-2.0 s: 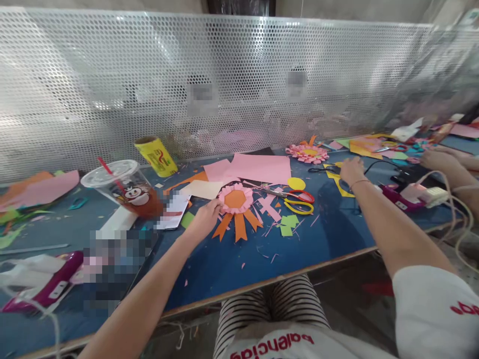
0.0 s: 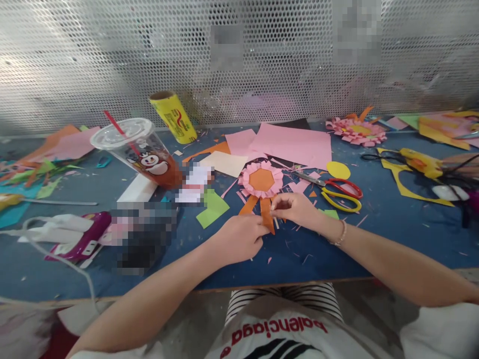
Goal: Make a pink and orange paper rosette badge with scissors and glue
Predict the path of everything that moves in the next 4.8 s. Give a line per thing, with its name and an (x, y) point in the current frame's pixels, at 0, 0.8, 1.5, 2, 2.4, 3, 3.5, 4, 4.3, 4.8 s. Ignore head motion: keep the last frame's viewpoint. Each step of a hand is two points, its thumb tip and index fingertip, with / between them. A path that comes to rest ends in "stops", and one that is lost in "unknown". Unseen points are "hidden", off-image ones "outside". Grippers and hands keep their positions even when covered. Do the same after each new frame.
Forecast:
left hand: (260, 236)/(268, 238) (259, 236)/(268, 238) (260, 236)/(271, 234) (260, 235)/(271, 233) (260, 236)/(271, 234) (260, 236)/(272, 234) (259, 236)/(272, 234) (259, 236)/(271, 235) (259, 236)/(271, 234) (258, 212)/(263, 209)
right hand: (271, 216)/(274, 211) (275, 215)/(274, 215) (276, 215)/(274, 215) (276, 215)/(273, 214) (276, 215)/(273, 214) (273, 204)/(269, 206) (277, 201)/(267, 201) (281, 211)/(267, 204) (280, 209)/(267, 200) (278, 211)/(267, 207)

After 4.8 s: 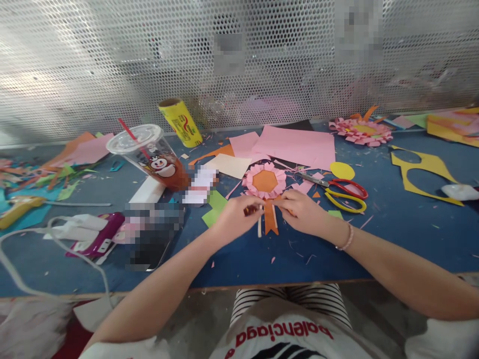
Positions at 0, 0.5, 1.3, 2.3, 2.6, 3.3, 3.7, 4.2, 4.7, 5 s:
thin pale pink paper strip: (260, 223) (265, 213) stops
left hand: (262, 212)/(266, 209) (265, 204)/(262, 201) (266, 209)/(267, 210) (266, 206)/(267, 206) stops
right hand: (281, 211)/(270, 207) (269, 218)/(269, 219) (267, 224)/(269, 223) (276, 231)/(269, 232) (277, 234)/(266, 232) (275, 233)/(268, 219) (275, 238)/(264, 221) (275, 236)/(266, 224) stops

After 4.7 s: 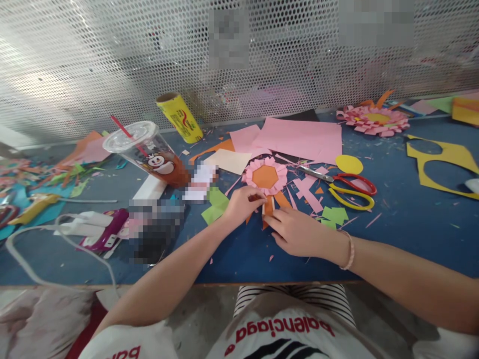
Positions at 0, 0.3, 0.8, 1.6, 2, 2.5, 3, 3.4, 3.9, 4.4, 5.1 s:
left hand: (267, 201)/(266, 201) (266, 200)/(263, 197) (259, 207)/(267, 205) (255, 203)/(266, 201) (254, 216)/(263, 221) (257, 221)/(263, 225) (256, 224)/(263, 228) (251, 218)/(265, 221) (256, 222)/(266, 228) (260, 225)/(262, 231) (252, 215)/(269, 212)
right hand: (274, 235)/(265, 222) (274, 234)/(265, 223) (277, 231)/(264, 214) (276, 222)/(266, 213) (284, 214)/(275, 215) (287, 224)/(282, 227) (284, 230)/(284, 230) (284, 230)/(284, 231) (285, 231)/(287, 234) (285, 229)/(284, 230) (285, 222)/(278, 217)

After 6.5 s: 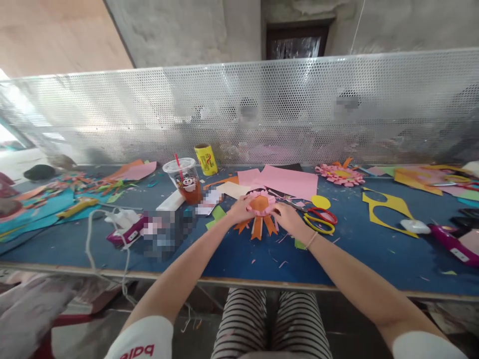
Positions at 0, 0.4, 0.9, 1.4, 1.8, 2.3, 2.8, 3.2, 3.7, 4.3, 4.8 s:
pink and orange paper rosette: (260, 205) (259, 205) (261, 201) (259, 193) (256, 189) (231, 174) (220, 169) (222, 169) (223, 170) (229, 171) (231, 171)
red and yellow handled scissors: (317, 218) (317, 218) (317, 218) (315, 219) (313, 217) (302, 202) (296, 206) (306, 200) (304, 217) (292, 218) (288, 217)
left hand: (255, 213)/(256, 200) (248, 206)/(247, 196) (249, 207)/(248, 195) (251, 205)/(247, 192) (248, 202)/(240, 189) (232, 190)/(226, 188) (224, 185)/(219, 188) (224, 185)/(219, 187) (226, 186)/(220, 187) (229, 188)/(224, 189) (231, 189)/(227, 189)
right hand: (272, 213)/(271, 214) (270, 209)/(271, 200) (275, 206)/(277, 194) (305, 212)/(307, 208) (312, 222)/(313, 215) (299, 206)/(303, 197) (291, 211)/(294, 200) (297, 200)/(301, 200) (295, 223)/(294, 219) (284, 220)/(279, 212) (280, 220)/(276, 211)

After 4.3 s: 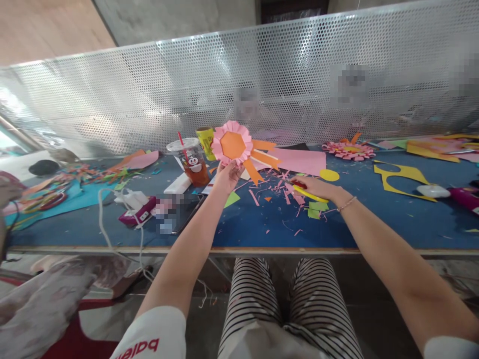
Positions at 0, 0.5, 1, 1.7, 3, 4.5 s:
red and yellow handled scissors: (302, 188) (299, 187) (297, 186) (296, 186) (297, 187) (313, 187)
left hand: (236, 161)/(231, 163) (238, 162)/(234, 162) (238, 162)/(234, 163) (239, 162)/(235, 163) (240, 162)/(234, 164) (264, 183)/(267, 176)
right hand: (295, 190)/(289, 184) (290, 189)/(286, 183) (292, 184)/(284, 184) (289, 186)/(284, 186) (290, 194)/(293, 198) unknown

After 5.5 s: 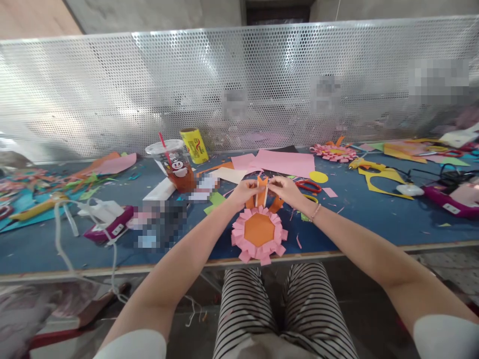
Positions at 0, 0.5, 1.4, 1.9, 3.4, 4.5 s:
pink and orange paper rosette: (259, 229) (259, 232) (259, 229) (257, 227) (261, 220) (271, 186)
red and yellow handled scissors: (307, 187) (307, 187) (307, 198) (300, 193) (295, 182) (329, 164)
left hand: (268, 189)/(262, 190) (270, 192)/(268, 193) (264, 187)/(261, 189) (260, 188)/(258, 186) (266, 197)/(265, 200) (254, 183)/(254, 183)
right hand: (268, 186)/(268, 189) (270, 189)/(270, 190) (285, 178)/(292, 186) (292, 193)/(293, 187) (273, 193)/(284, 188) (301, 165)/(310, 168)

